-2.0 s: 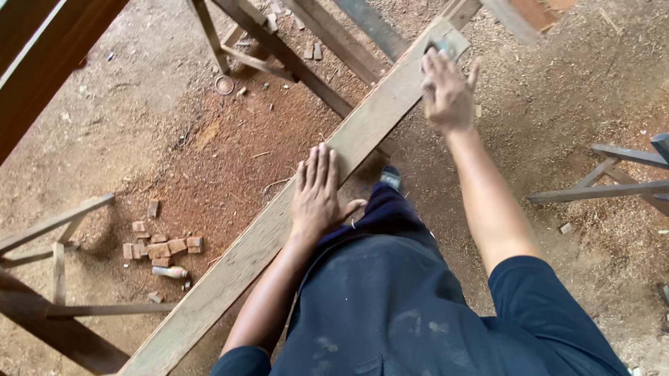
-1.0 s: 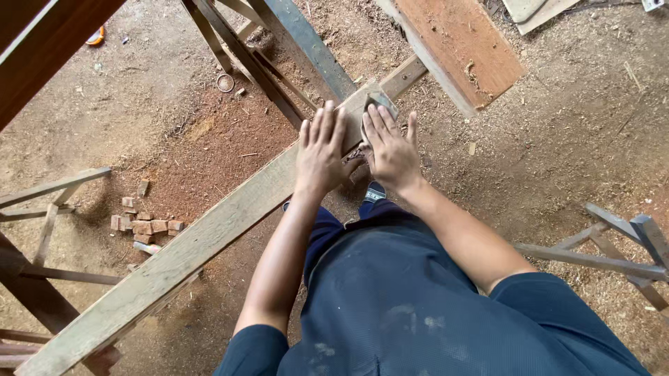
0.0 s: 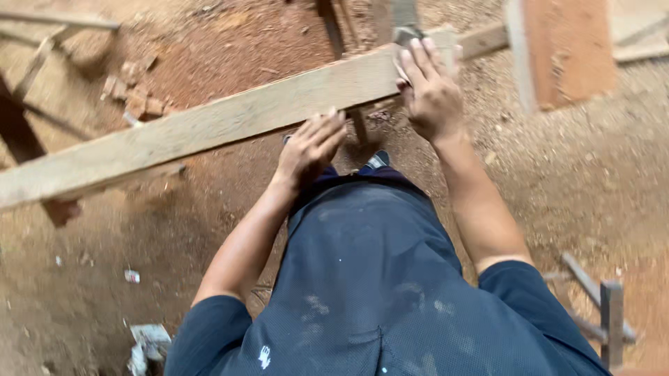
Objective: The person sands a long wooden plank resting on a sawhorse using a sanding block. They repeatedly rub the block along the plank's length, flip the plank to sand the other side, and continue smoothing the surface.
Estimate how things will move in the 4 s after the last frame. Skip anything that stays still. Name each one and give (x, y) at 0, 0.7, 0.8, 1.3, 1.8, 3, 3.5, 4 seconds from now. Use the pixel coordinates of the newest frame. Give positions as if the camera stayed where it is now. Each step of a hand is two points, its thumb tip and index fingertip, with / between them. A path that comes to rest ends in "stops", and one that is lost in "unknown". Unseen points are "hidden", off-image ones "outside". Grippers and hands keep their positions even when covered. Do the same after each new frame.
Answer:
long wooden plank: (225, 122) (229, 152) (225, 149) (207, 168) (210, 169) (156, 174) (165, 168) (151, 173)
folded sandpaper sanding block: (408, 44) (302, 124) (302, 122) (302, 109) (317, 104) (306, 104) (337, 96) (369, 89)
left hand: (333, 141)/(337, 122) (197, 174)/(190, 145) (186, 170)/(190, 141) (183, 196)/(178, 177) (189, 183)/(169, 167) (216, 173)/(192, 135) stops
right hand: (401, 74)/(405, 53) (299, 149)/(277, 102) (301, 144)/(276, 104) (305, 145)/(299, 107) (317, 96)/(336, 97) (293, 128)/(297, 104) (326, 114)/(333, 110) (355, 114)/(373, 101)

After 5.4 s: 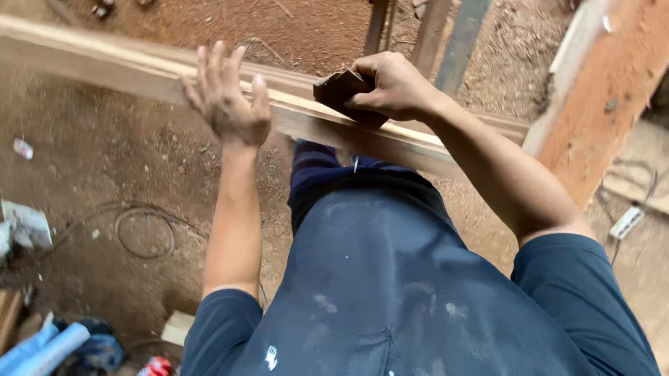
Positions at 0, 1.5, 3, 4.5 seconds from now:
long wooden plank: (188, 81) (231, 105) (264, 98) (243, 84)
folded sandpaper sanding block: (347, 96) (306, 98) (490, 161) (438, 141)
left hand: (255, 73)/(241, 51) (242, 70)/(244, 64) (259, 48)/(260, 67) (338, 134)/(316, 64)
right hand: (355, 100)/(351, 82) (318, 94)/(324, 92) (491, 155)/(496, 159) (440, 141)/(460, 117)

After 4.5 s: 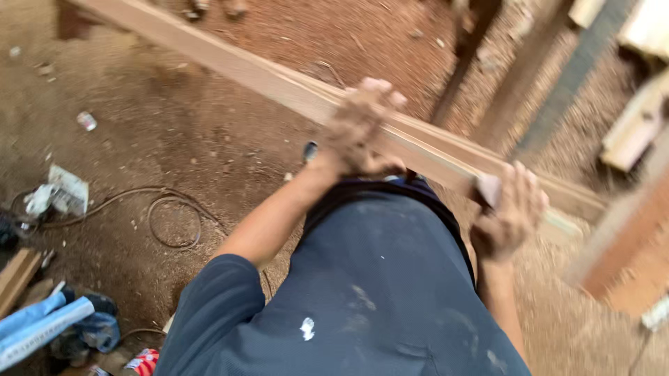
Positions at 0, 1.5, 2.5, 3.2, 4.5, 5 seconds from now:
long wooden plank: (316, 102) (261, 70) (282, 99) (255, 75) (209, 76) (207, 81)
folded sandpaper sanding block: (489, 190) (480, 176) (323, 110) (256, 73) (17, 13) (77, 39)
left hand: (397, 166)/(392, 98) (257, 93)/(228, 50) (289, 139)/(279, 51) (232, 69)/(249, 48) outside (56, 19)/(72, 28)
right hand: (492, 191)/(515, 171) (468, 170)/(507, 164) (308, 134)/(352, 89) (251, 101)/(274, 38) (207, 94)/(222, 60) (201, 92)/(217, 60)

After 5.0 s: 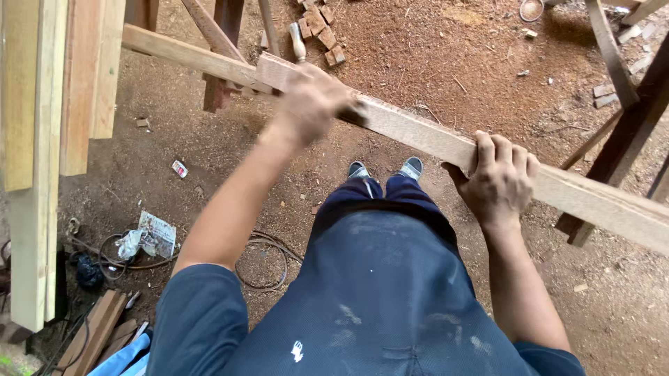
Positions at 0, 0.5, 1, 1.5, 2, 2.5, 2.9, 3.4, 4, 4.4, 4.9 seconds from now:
long wooden plank: (460, 153) (480, 146) (482, 147) (481, 148) (485, 147) (489, 152) (484, 152) stops
folded sandpaper sanding block: (350, 109) (357, 97) (326, 79) (377, 102) (365, 91) (354, 91) (371, 99) (418, 123) (362, 98) (343, 87) (379, 109)
left hand: (343, 92)/(347, 99) (347, 78)/(349, 81) (331, 66)/(333, 71) (361, 78)/(369, 81) (351, 78)/(363, 81) (338, 75)/(350, 84) (356, 87)/(369, 91) (398, 105)/(415, 104) (349, 88)/(358, 92) (320, 67)/(326, 76) (370, 96)/(385, 95)
right hand: (446, 162)/(483, 135) (453, 160)/(492, 127) (458, 159)/(494, 124) (456, 159)/(492, 125) (456, 162)/(493, 125) (455, 163)/(494, 127) (458, 165)/(494, 129) stops

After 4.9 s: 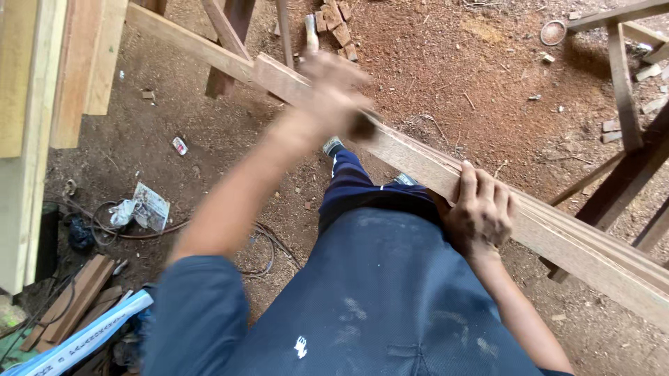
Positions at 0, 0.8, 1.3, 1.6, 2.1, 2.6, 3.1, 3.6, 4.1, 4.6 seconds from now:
long wooden plank: (456, 185) (467, 183) (474, 186) (478, 190) (474, 180) (461, 175) (457, 173) (464, 185) (470, 196) (442, 172)
folded sandpaper sanding block: (361, 124) (378, 125) (415, 148) (419, 150) (465, 166) (464, 159) (453, 137) (420, 140) (443, 164) (412, 145)
left hand: (353, 110)/(368, 112) (367, 112)/(373, 120) (406, 132)/(414, 136) (413, 138)/(417, 138) (426, 163)/(454, 114) (384, 147)/(405, 125) (380, 155)/(396, 123) (379, 154)/(394, 118) (405, 169)/(406, 83) (407, 125)/(418, 93)
right hand: (429, 189)/(469, 163) (439, 183)/(487, 157) (440, 190)/(538, 176) (436, 204)/(555, 172) (484, 189)/(486, 176) (475, 175)/(475, 164) (467, 149)/(467, 130) (431, 150)/(435, 124) (459, 170)/(452, 161) (424, 151)/(431, 154)

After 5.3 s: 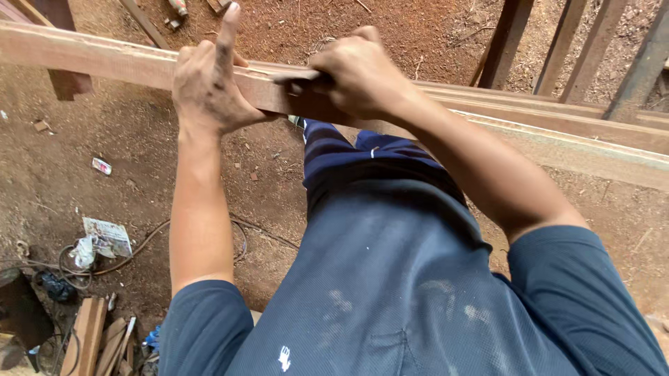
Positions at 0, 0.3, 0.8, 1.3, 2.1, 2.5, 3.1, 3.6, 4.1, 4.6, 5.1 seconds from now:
long wooden plank: (308, 101) (307, 102) (316, 102) (357, 118) (355, 115) (343, 101) (341, 100) (345, 103) (352, 106) (338, 84) (376, 83)
folded sandpaper sanding block: (303, 81) (386, 110) (412, 121) (330, 106) (451, 128) (394, 101) (408, 97) (451, 114) (555, 128) (606, 129) (566, 127)
left hand: (284, 102)/(224, 19) (282, 105)/(225, 24) (286, 113)/(230, 26) (301, 97)/(304, 40) (316, 93)/(309, 82) (318, 85)/(304, 71) (294, 74)/(296, 70) (301, 76)/(303, 70) (307, 86)/(300, 70) (283, 94)/(251, 42) (274, 82)/(272, 5)
right hand: (336, 86)/(327, 85) (399, 112)/(397, 101) (426, 120)/(428, 109) (350, 100)/(356, 98) (479, 113)/(467, 115) (396, 92)/(411, 106) (419, 95)/(430, 103) (455, 90)/(464, 114) (543, 101)/(550, 117) (571, 107)/(566, 120) (580, 111)/(581, 126)

